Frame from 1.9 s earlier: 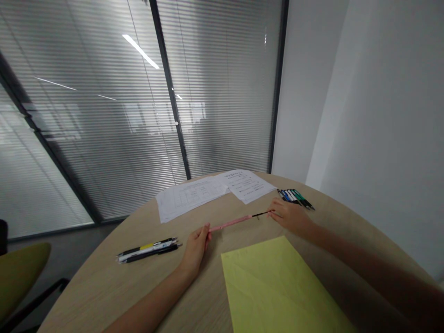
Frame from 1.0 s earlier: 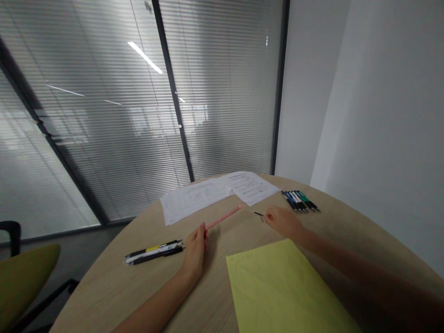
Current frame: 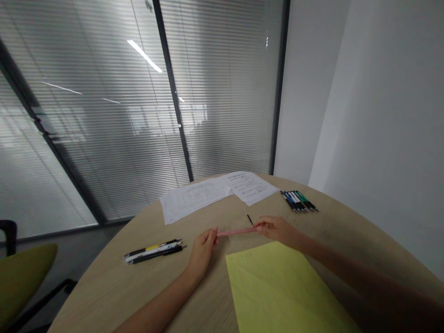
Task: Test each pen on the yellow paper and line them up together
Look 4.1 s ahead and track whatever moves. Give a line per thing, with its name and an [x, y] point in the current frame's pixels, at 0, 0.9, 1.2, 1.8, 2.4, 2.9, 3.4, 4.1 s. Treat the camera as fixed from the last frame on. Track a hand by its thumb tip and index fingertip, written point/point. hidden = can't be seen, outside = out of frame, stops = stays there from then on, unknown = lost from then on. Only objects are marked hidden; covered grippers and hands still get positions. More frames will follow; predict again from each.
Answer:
pink pen: [236, 232] [228, 225] [225, 223] [233, 229] [236, 232] [238, 236] [224, 216] [231, 223]
thin black pen refill: [250, 220] [250, 220] [248, 221] [279, 221] [276, 224] [262, 230] hidden hidden
left hand: [218, 227]/[216, 245] [223, 232]/[224, 234] [219, 230]/[219, 231] [223, 235]/[225, 237] [225, 238]/[226, 239] [227, 241]/[228, 242] [217, 226]/[219, 228] [221, 231]/[223, 234]
right hand: [258, 228]/[253, 228] [255, 218]/[259, 223] [255, 223]/[255, 225] [289, 224]/[288, 227] [286, 223]/[287, 226] [264, 229]/[266, 231] [263, 218]/[267, 221] [256, 220]/[259, 223]

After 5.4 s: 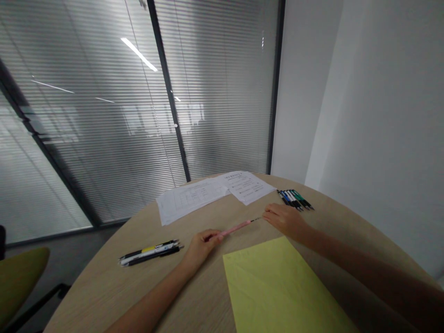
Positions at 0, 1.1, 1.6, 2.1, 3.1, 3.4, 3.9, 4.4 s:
pink pen: [232, 229] [235, 232] [234, 231] [237, 232] [241, 236] [242, 240] stops
pink pen tip cone: hidden hidden [267, 214] [265, 226] [263, 232] hidden hidden hidden
left hand: [222, 236]/[224, 238] [223, 238]/[225, 240] [223, 237]/[225, 239] [224, 239]/[227, 240] [226, 242]/[228, 245] [228, 246]/[229, 248] stops
right hand: [265, 217]/[267, 219] [261, 220]/[259, 222] [269, 217]/[266, 216] [264, 228]/[266, 226] [262, 234]/[261, 238] [263, 235]/[266, 246] [264, 230]/[268, 247] [263, 235]/[268, 243]

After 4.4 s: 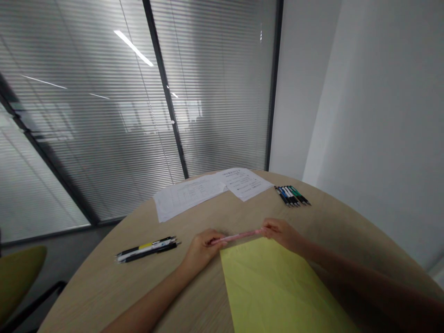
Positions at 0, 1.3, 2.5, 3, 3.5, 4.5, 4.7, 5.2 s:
pink pen: [239, 236] [238, 237] [226, 240] [245, 212] [280, 208] stops
left hand: [225, 242]/[226, 244] [226, 242]/[227, 244] [225, 245]/[225, 253] [225, 245]/[228, 237] [224, 250]/[220, 229] unknown
right hand: [260, 231]/[265, 238] [261, 235]/[260, 236] [235, 245]/[226, 240] [250, 218]/[239, 213] [279, 179]/[285, 195] stops

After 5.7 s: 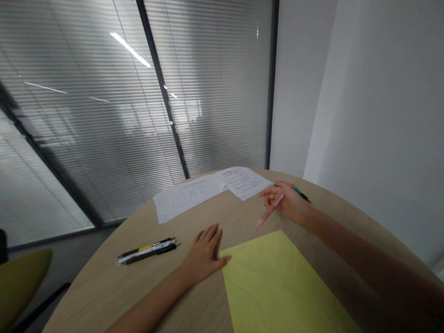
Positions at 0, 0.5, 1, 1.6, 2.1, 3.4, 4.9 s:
pink pen: [271, 210] [269, 225] [272, 229] [268, 230] [268, 231] [282, 208] [288, 206]
right hand: [272, 181]/[261, 197] [248, 232]/[256, 230] [245, 234]/[250, 239] [249, 238]/[256, 242] [250, 240]/[256, 243] [268, 199]/[267, 217] [286, 176]/[283, 195]

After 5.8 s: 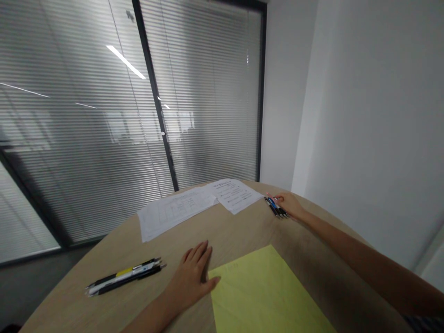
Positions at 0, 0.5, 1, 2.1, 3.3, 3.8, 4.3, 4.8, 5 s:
pink pen: [276, 198] [264, 199] hidden [269, 209] stops
yellow and black pen: [124, 272] [124, 272] [124, 272] [124, 272] [135, 267] [143, 259] [152, 251] [156, 238] [168, 237]
left hand: [217, 279]/[214, 249] [217, 281]/[212, 249] [217, 282]/[213, 250] [217, 280]/[212, 250] [132, 263]/[137, 270] unknown
right hand: [273, 200]/[272, 201] [260, 201]/[261, 197] unknown

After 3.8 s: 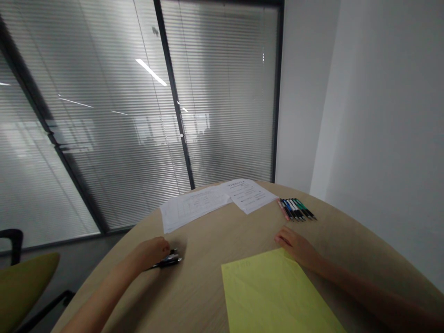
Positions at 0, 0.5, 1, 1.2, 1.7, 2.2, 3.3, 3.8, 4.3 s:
yellow and black pen: [166, 246] [173, 240] [177, 228] [187, 228] [193, 232] [206, 233] [286, 244] [275, 246] [277, 246]
right hand: [278, 238]/[278, 245] [277, 238]/[278, 245] [277, 238]/[278, 245] [277, 238]/[277, 245] [277, 239]/[277, 245] [274, 237]/[273, 242] [259, 242]/[264, 243] [254, 253]/[259, 255] [258, 253]/[264, 257]

